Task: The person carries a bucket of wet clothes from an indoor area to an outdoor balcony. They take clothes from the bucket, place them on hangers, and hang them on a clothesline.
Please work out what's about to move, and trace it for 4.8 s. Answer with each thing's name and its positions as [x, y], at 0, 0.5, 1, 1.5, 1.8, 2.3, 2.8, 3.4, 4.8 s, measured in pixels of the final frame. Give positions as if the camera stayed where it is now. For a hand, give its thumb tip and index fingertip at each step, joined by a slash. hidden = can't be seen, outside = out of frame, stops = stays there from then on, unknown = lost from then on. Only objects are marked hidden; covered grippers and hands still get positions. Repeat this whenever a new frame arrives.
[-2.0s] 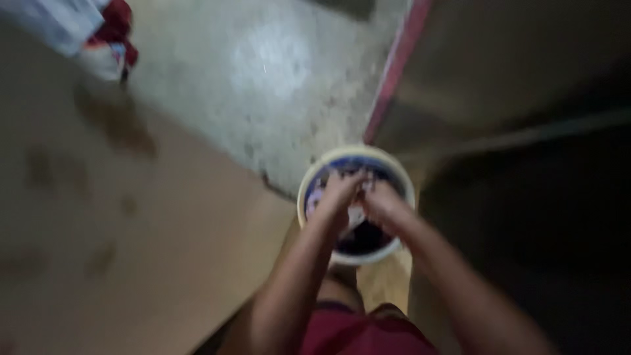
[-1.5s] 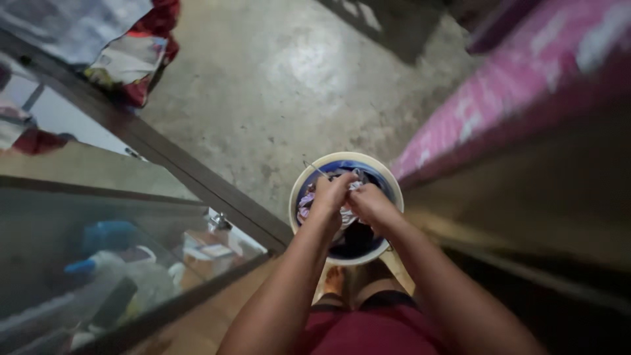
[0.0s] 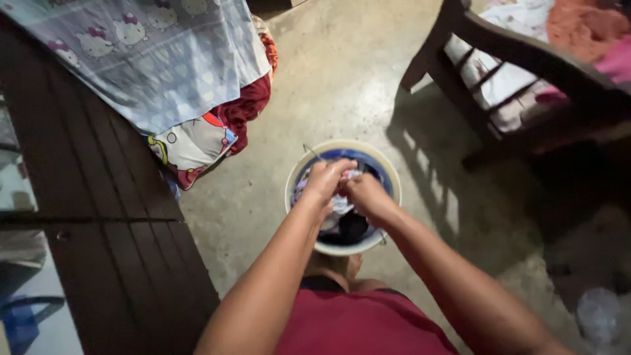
blue bucket with cream rim holding wet clothes: [343, 197] [370, 60] outside outside outside outside outside outside outside
pale Mickey Mouse print shirt: [341, 202] [375, 30] outside outside outside outside outside outside outside
left hand: [352, 161]/[347, 170] outside outside outside outside outside outside outside outside
right hand: [341, 180]/[336, 191] [378, 9]/[373, 28] outside outside outside outside outside outside outside

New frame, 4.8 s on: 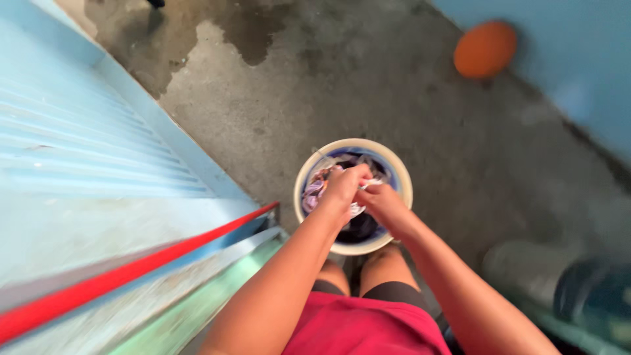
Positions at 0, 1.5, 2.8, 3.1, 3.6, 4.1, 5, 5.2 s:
blue bucket with cream rim holding wet clothes: [353, 197] [308, 30] stops
pale Mickey Mouse print shirt: [359, 202] [302, 3] outside outside outside outside outside outside
left hand: [369, 175]/[366, 181] [295, 24]/[297, 26] outside outside outside outside outside outside
right hand: [358, 194]/[354, 201] [304, 26]/[307, 32] outside outside outside outside outside outside

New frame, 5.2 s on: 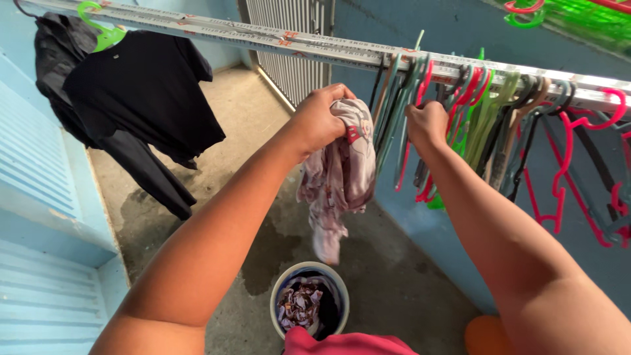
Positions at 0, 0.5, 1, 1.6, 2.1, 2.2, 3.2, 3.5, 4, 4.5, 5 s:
pale Mickey Mouse print shirt: [338, 170] [357, 180] [344, 248] [257, 306] [269, 297] [274, 292] [276, 309] [272, 302] [263, 312] [254, 333] [279, 315]
light blue plastic hanger: [437, 133] [425, 148] [392, 247] [287, 295] [286, 253] [286, 248] [296, 278] [305, 267] [295, 271] [269, 294] [282, 266]
left hand: [355, 123]/[357, 108] [366, 137]/[370, 124] [330, 223]/[335, 202] [247, 297]/[255, 269] [247, 280]/[241, 259] [251, 277]/[249, 262] [257, 268]/[270, 265] [246, 280]/[251, 280] [218, 311]/[230, 292] [251, 304]/[255, 297] [246, 320]/[240, 316]
right hand: [407, 105]/[410, 117] [413, 120]/[422, 124] [382, 260]/[387, 257] [272, 319]/[276, 288] [287, 256]/[277, 266] [288, 252]/[280, 263] [278, 290]/[289, 286] [294, 275]/[304, 279] [291, 285]/[302, 286] [268, 303]/[272, 292] [279, 277]/[276, 282]

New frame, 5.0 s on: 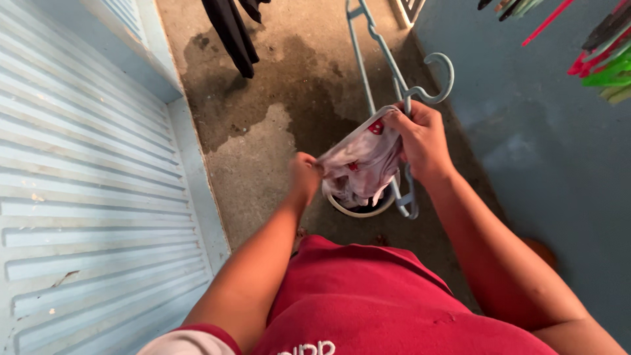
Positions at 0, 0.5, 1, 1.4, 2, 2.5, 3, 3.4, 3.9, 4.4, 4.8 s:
pale Mickey Mouse print shirt: [363, 163] [355, 164] [338, 154] [331, 158] [341, 173] [340, 177] [319, 170] [336, 167] [330, 165] [341, 159] [367, 107]
light blue plastic hanger: [396, 104] [450, 122] [407, 137] [421, 137] [382, 108] [384, 96] [331, 127] [327, 132] [322, 121] [336, 107] [369, 5]
left hand: [319, 166]/[314, 161] [313, 139]/[325, 138] [305, 122]/[315, 95] [296, 141]/[308, 103] [335, 130]/[331, 133] [344, 124]/[342, 127] [298, 138]/[287, 140] [290, 142]/[280, 143] [289, 131]/[274, 133] [306, 121]/[292, 109] [303, 61]/[290, 12]
right hand: [390, 115]/[384, 120] [439, 125]/[438, 118] [399, 141]/[414, 152] [409, 140]/[416, 142] [388, 121]/[391, 110] [344, 161]/[342, 157] [382, 153]/[387, 123] [416, 118]/[414, 112] [395, 119]/[392, 113] [379, 105]/[369, 93] [408, 5]/outside

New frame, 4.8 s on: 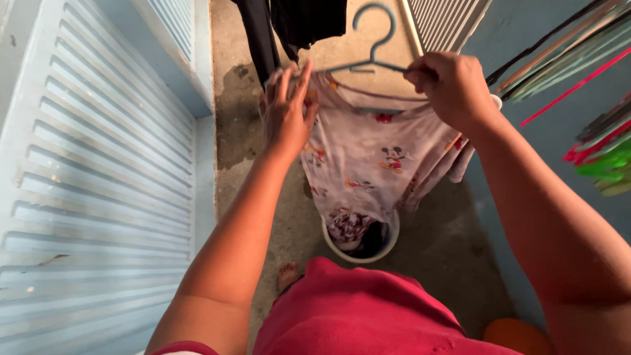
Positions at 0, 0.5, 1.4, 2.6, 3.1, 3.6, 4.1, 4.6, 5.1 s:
pale Mickey Mouse print shirt: [373, 156] [360, 96] [305, 14] outside stops
light blue plastic hanger: [373, 71] outside outside outside stops
left hand: [315, 105]/[310, 64] [336, 11]/outside outside outside outside outside outside outside outside
right hand: [411, 76]/[412, 70] [385, 0]/outside outside outside outside outside outside outside outside

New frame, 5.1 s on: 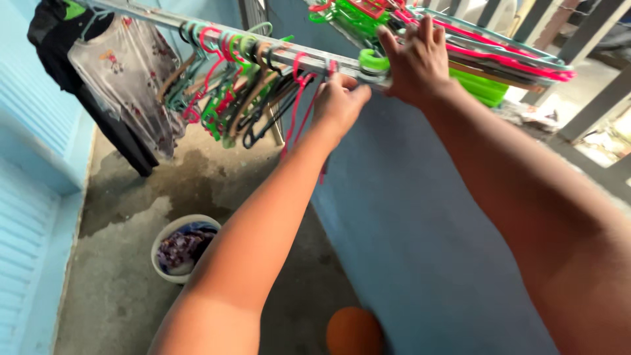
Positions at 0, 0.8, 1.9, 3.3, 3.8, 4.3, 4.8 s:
bunch of multicolored plastic hangers: [463, 61] [428, 65] [437, 67] [18, 313] [43, 283] [74, 187] [120, 128]
left hand: [368, 88]/[353, 82] [394, 63]/[389, 68] [395, 81]/[388, 80] outside outside/[10, 237] [33, 140]/[47, 151] [82, 66]/[94, 78]
right hand: [387, 93]/[382, 31] [421, 69]/[445, 43] [426, 97]/[423, 81] [6, 320]/[7, 299] [20, 273]/[19, 267] [54, 169]/[55, 169] [107, 97]/[108, 101]

